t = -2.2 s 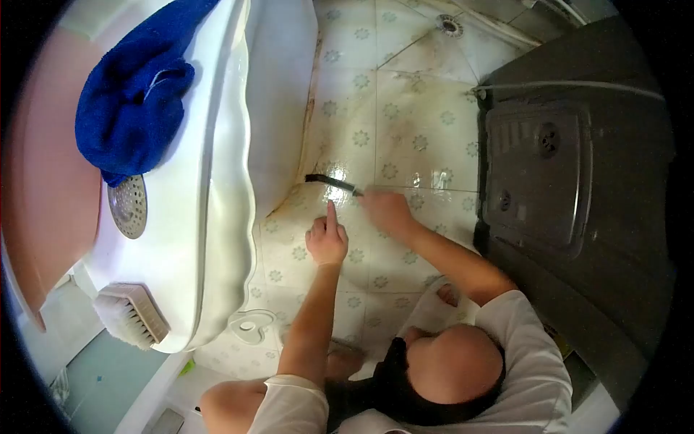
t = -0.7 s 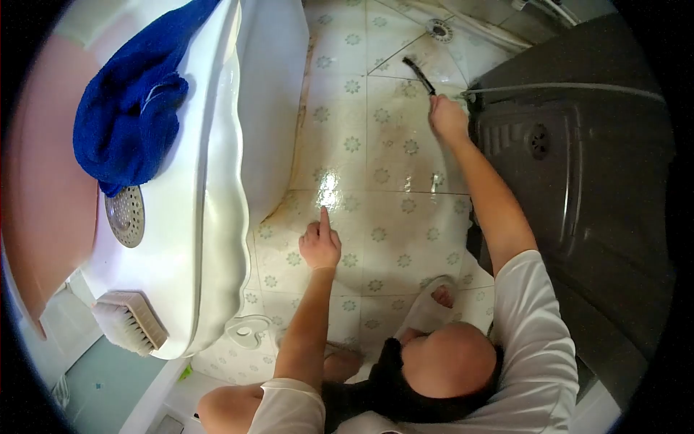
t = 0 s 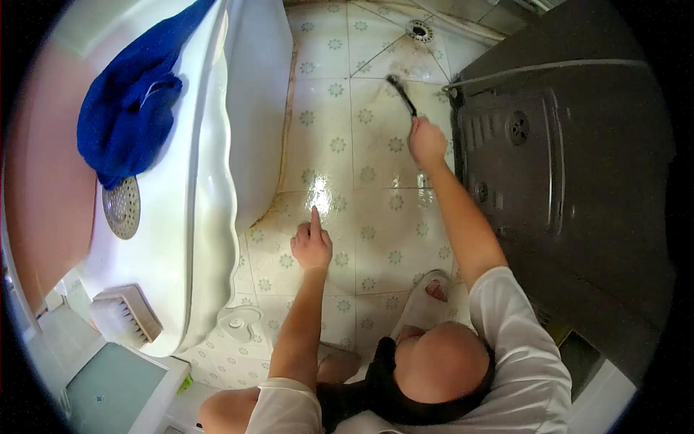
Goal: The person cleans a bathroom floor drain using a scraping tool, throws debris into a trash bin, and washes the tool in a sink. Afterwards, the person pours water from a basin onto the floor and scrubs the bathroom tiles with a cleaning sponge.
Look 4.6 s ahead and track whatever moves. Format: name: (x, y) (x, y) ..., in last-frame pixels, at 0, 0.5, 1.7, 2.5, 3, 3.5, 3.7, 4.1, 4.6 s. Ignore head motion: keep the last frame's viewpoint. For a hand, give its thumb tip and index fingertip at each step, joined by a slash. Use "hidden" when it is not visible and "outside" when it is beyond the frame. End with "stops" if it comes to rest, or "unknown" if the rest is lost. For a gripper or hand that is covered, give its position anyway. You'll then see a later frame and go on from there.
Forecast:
black narrow scraping brush: (407, 101) (335, 244) (359, 204) (391, 103) (395, 84) (418, 75) (419, 85) (414, 82) (391, 89)
left hand: (319, 232)/(315, 209) (280, 272)/(291, 248) (259, 275)/(275, 249) (297, 229)/(291, 196) (298, 224)/(283, 195) (296, 220)/(284, 189) (296, 217)/(283, 186) (299, 222)/(285, 194) (299, 221)/(285, 192)
right hand: (415, 120)/(420, 128) (357, 259)/(365, 255) (378, 222)/(377, 213) (409, 123)/(411, 122) (404, 99)/(409, 108) (421, 91)/(423, 101) (416, 100)/(414, 109) (414, 90)/(403, 95) (395, 102)/(396, 111)

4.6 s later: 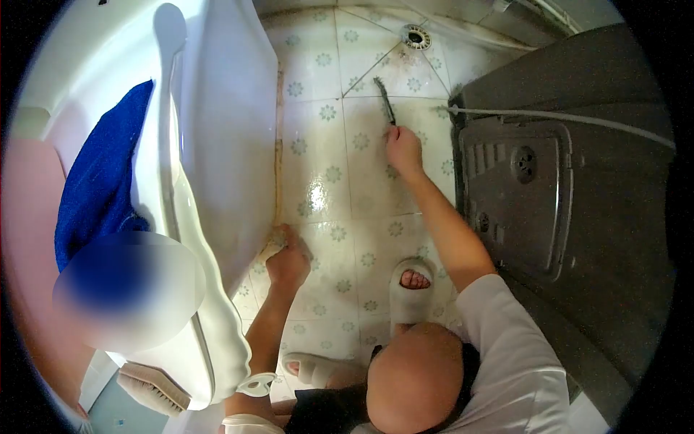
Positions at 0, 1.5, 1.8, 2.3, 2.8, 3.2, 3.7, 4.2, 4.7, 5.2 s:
black narrow scraping brush: (388, 109) (418, 55) (408, 55) (424, 56) (413, 53) (408, 43) (414, 52) (375, 72) (374, 70) (345, 183)
clump of hair and debris: hidden (415, 35) (408, 35) (417, 34) (414, 33) (409, 23) (398, 26) (371, 38) (354, 51) (315, 198)
left hand: (300, 253)/(282, 224) (303, 251)/(281, 221) (303, 250)/(282, 222) (304, 248)/(282, 219) (304, 248)/(282, 221) (305, 249)/(282, 221) (304, 248)/(282, 222) (305, 247)/(282, 221) (308, 238)/(291, 213) (306, 215)/(291, 194)
right hand: (392, 123)/(394, 132) (416, 64)/(417, 75) (407, 64)/(411, 73) (418, 66)/(419, 77) (411, 61)/(404, 65) (408, 49)/(401, 51) (413, 58)/(403, 68) (389, 84)/(383, 98) (384, 80)/(390, 89) (371, 194)/(374, 207)

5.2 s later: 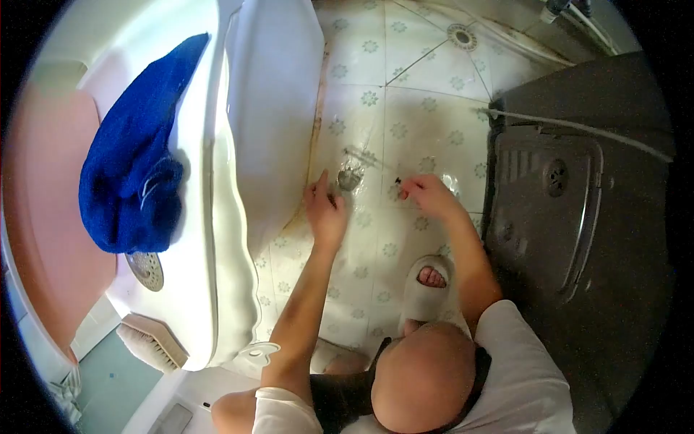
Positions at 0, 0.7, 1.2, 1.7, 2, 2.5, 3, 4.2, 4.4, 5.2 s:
black narrow scraping brush: (380, 168) (384, 163) (403, 137) (445, 89) (401, 121) (469, 54) (472, 53) (448, 93) (473, 85) (411, 136)
clump of hair and debris: (348, 179) (330, 213) (325, 218) (318, 226) (329, 224) (331, 227) (342, 221) (332, 240) (333, 239) hidden
left hand: (337, 195)/(325, 172) (337, 210)/(335, 206) (331, 219)/(332, 208) (324, 226)/(320, 213) (337, 225)/(330, 208) (338, 226)/(336, 213) (351, 220)/(351, 208) (341, 238)/(343, 227) (339, 238)/(341, 229) (328, 281)/(333, 274)
right hand: (404, 183)/(405, 196) (407, 177)/(409, 188) (417, 156)/(417, 158) (455, 107)/(456, 115) (421, 136)/(422, 143) (466, 58)/(468, 67) (472, 53)/(471, 65) (458, 107)/(455, 114) (463, 93)/(458, 97) (428, 152)/(424, 159)

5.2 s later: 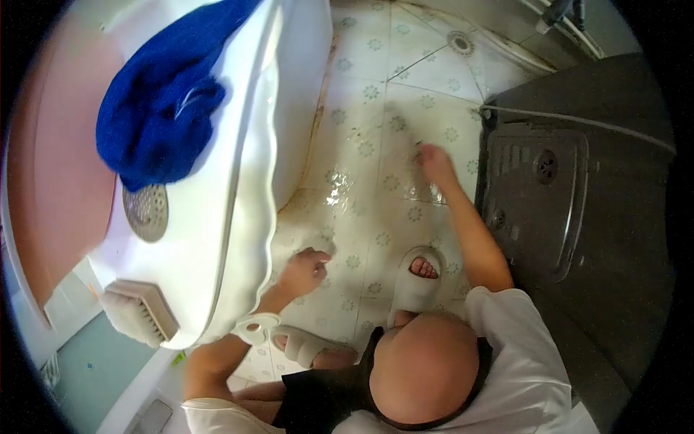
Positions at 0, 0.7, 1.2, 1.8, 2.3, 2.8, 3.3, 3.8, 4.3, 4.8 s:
black narrow scraping brush: (408, 130) hidden hidden (263, 232) (222, 263) (241, 266) (200, 375) hidden hidden hidden
clump of hair and debris: hidden hidden hidden hidden hidden (199, 298) (122, 391) hidden hidden hidden
left hand: (321, 267)/(326, 260) (225, 293)/(224, 284) (223, 301)/(227, 294) (223, 297)/(220, 292) (214, 297)/(214, 298) (189, 294)/(191, 286) (124, 397)/(115, 378) unknown
right hand: (424, 146)/(419, 153) (364, 223)/(366, 221) (340, 241)/(346, 240) (281, 241)/(290, 238) (233, 265)/(242, 261) (256, 274)/(266, 283) (219, 397)/(230, 401) unknown

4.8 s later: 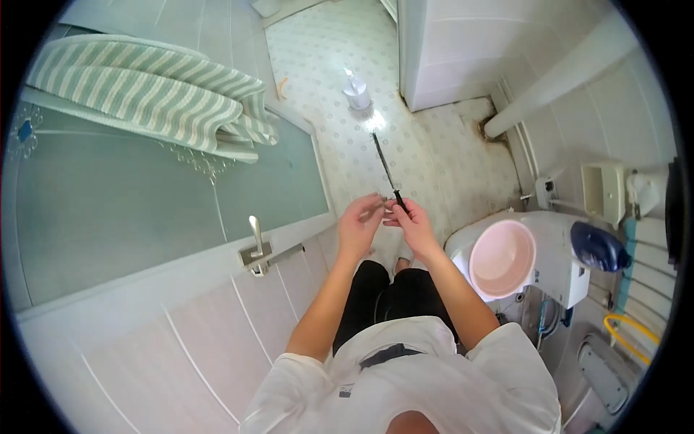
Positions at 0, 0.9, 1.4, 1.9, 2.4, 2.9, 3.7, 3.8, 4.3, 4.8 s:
black narrow scraping brush: (389, 176) (348, 10) outside outside outside outside outside outside outside outside
clump of hair and debris: (374, 207) (282, 24) outside outside outside outside outside outside outside outside
left hand: (379, 211)/(377, 197) (287, 20)/(284, 20) outside outside outside outside outside outside outside outside
right hand: (395, 207)/(386, 204) (351, 21)/(351, 22) outside outside outside outside outside outside outside outside

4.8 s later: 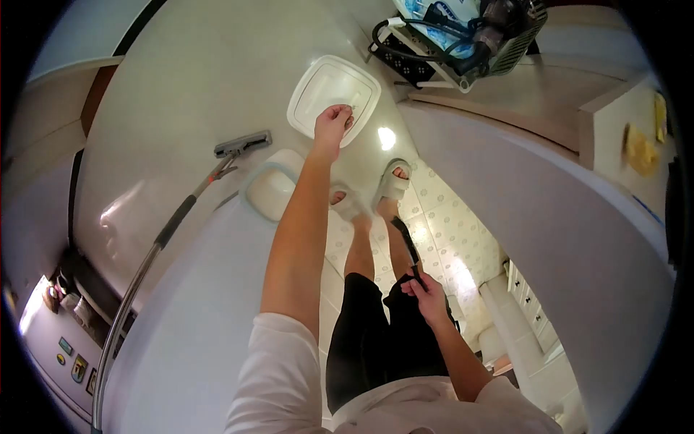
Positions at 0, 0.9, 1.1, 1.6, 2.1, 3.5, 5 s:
black narrow scraping brush: (412, 251) (418, 244) (414, 245) (405, 290) (405, 388) (546, 396) (593, 323)
left hand: (347, 107)/(351, 109) (341, 113)/(352, 110) (310, 148)/(331, 141) (289, 286)/(308, 279) (394, 397)/(390, 391) (552, 395)/(548, 393) (600, 317)/(598, 315)
right hand: (412, 280)/(408, 274) (419, 274)/(413, 269) (415, 279)/(409, 273) (409, 331)/(403, 316) (413, 408)/(417, 396) (529, 400)/(532, 399) (612, 325)/(608, 327)

